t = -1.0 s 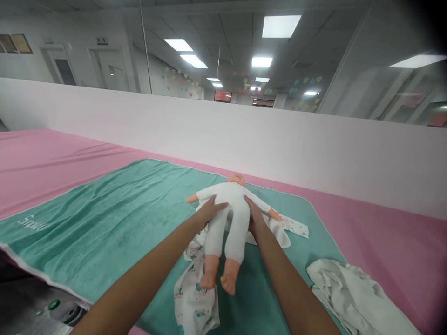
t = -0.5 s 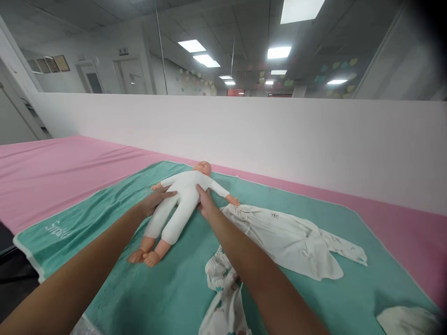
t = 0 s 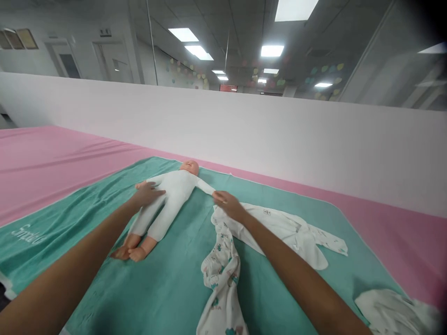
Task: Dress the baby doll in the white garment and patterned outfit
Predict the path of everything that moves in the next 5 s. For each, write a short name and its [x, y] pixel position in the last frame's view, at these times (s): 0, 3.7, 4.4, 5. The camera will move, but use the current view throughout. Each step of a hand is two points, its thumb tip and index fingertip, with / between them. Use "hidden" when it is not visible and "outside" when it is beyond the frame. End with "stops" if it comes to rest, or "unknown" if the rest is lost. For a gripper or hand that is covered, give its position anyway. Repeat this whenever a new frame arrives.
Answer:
baby doll: [173, 190] [183, 227] stops
white long-sleeved baby shirt: [278, 233] [385, 249] outside outside

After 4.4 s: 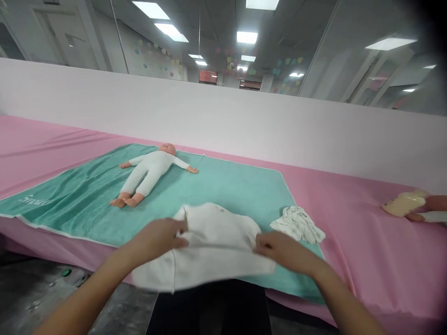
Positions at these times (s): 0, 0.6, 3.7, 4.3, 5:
white long-sleeved baby shirt: [210, 247] [218, 260] [176, 256] [218, 237] [219, 244]
left hand: [189, 236]/[184, 234] [207, 228]/[205, 225] [185, 204]/[183, 211] [176, 201]/[185, 193] [186, 223]/[200, 217]
right hand: [259, 244]/[269, 252] [224, 228]/[224, 224] [214, 318]/[219, 319] [248, 229]/[257, 228] [255, 252]/[264, 251]

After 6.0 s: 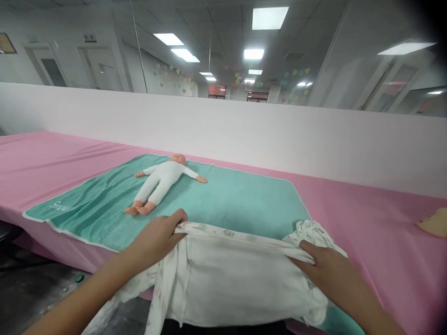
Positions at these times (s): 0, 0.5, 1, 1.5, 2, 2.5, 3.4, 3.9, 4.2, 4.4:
white long-sleeved baby shirt: [234, 277] [235, 222] [234, 209] [236, 204] [236, 201] [236, 202] stops
left hand: [182, 230]/[180, 229] [217, 190]/[208, 191] [219, 183]/[216, 181] [230, 205]/[231, 197] [216, 210]/[217, 211] [215, 214]/[215, 215] [220, 212]/[213, 218] stops
right hand: [292, 256]/[306, 264] [260, 195]/[268, 204] [255, 187]/[258, 189] [232, 207]/[233, 199] [250, 218]/[252, 221] [252, 216]/[255, 221] stops

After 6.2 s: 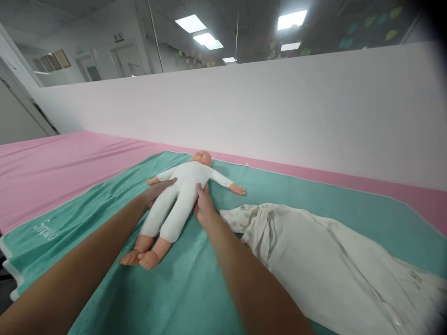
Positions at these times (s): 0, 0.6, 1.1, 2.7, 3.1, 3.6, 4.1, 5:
baby doll: [185, 185] [234, 219] outside [390, 306] [382, 303] [381, 309] outside [353, 302]
white long-sleeved baby shirt: [325, 265] [325, 265] [325, 265] [264, 242] [262, 240] [263, 240] [264, 229] [273, 242]
left hand: [178, 180]/[182, 188] [210, 204]/[214, 193] [388, 325]/[344, 269] [262, 223]/[256, 224] [283, 228]/[275, 231] [281, 228]/[268, 224] [294, 230]/[286, 241] [365, 306]/[347, 283]

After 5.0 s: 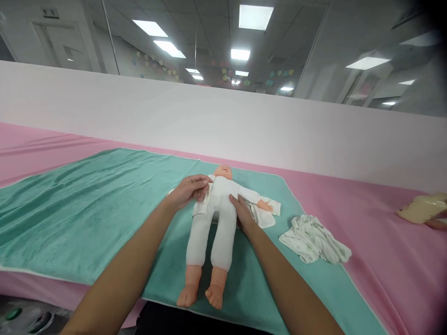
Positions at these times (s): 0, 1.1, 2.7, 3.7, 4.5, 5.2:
white long-sleeved baby shirt: [205, 200] [269, 201] [277, 198] [279, 197] [302, 318] [302, 318]
patterned baby pants: [314, 240] [314, 240] [314, 240] [314, 240] [317, 237] [292, 165]
left hand: [209, 183]/[212, 185] [243, 187]/[245, 180] [255, 199]/[254, 191] [234, 185]/[239, 180] [211, 205]/[221, 207] [264, 284]/[258, 211]
right hand: [233, 198]/[235, 192] [235, 196]/[232, 187] [280, 187]/[269, 180] [225, 215]/[212, 212] [292, 242]/[295, 240] unknown

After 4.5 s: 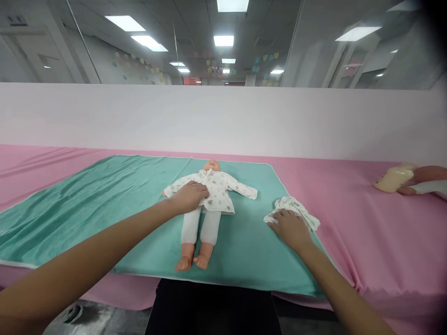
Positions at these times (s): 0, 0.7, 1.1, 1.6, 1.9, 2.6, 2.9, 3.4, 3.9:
patterned baby pants: [293, 213] [233, 164] [253, 159] hidden hidden hidden hidden hidden hidden
left hand: [198, 198]/[208, 199] [218, 243]/[224, 197] [173, 211]/[191, 187] [110, 253]/[170, 181] [23, 240]/[93, 173] unknown
right hand: [271, 220]/[274, 218] [327, 26]/[304, 45] [383, 49]/[340, 91] [219, 290]/[180, 207] unknown

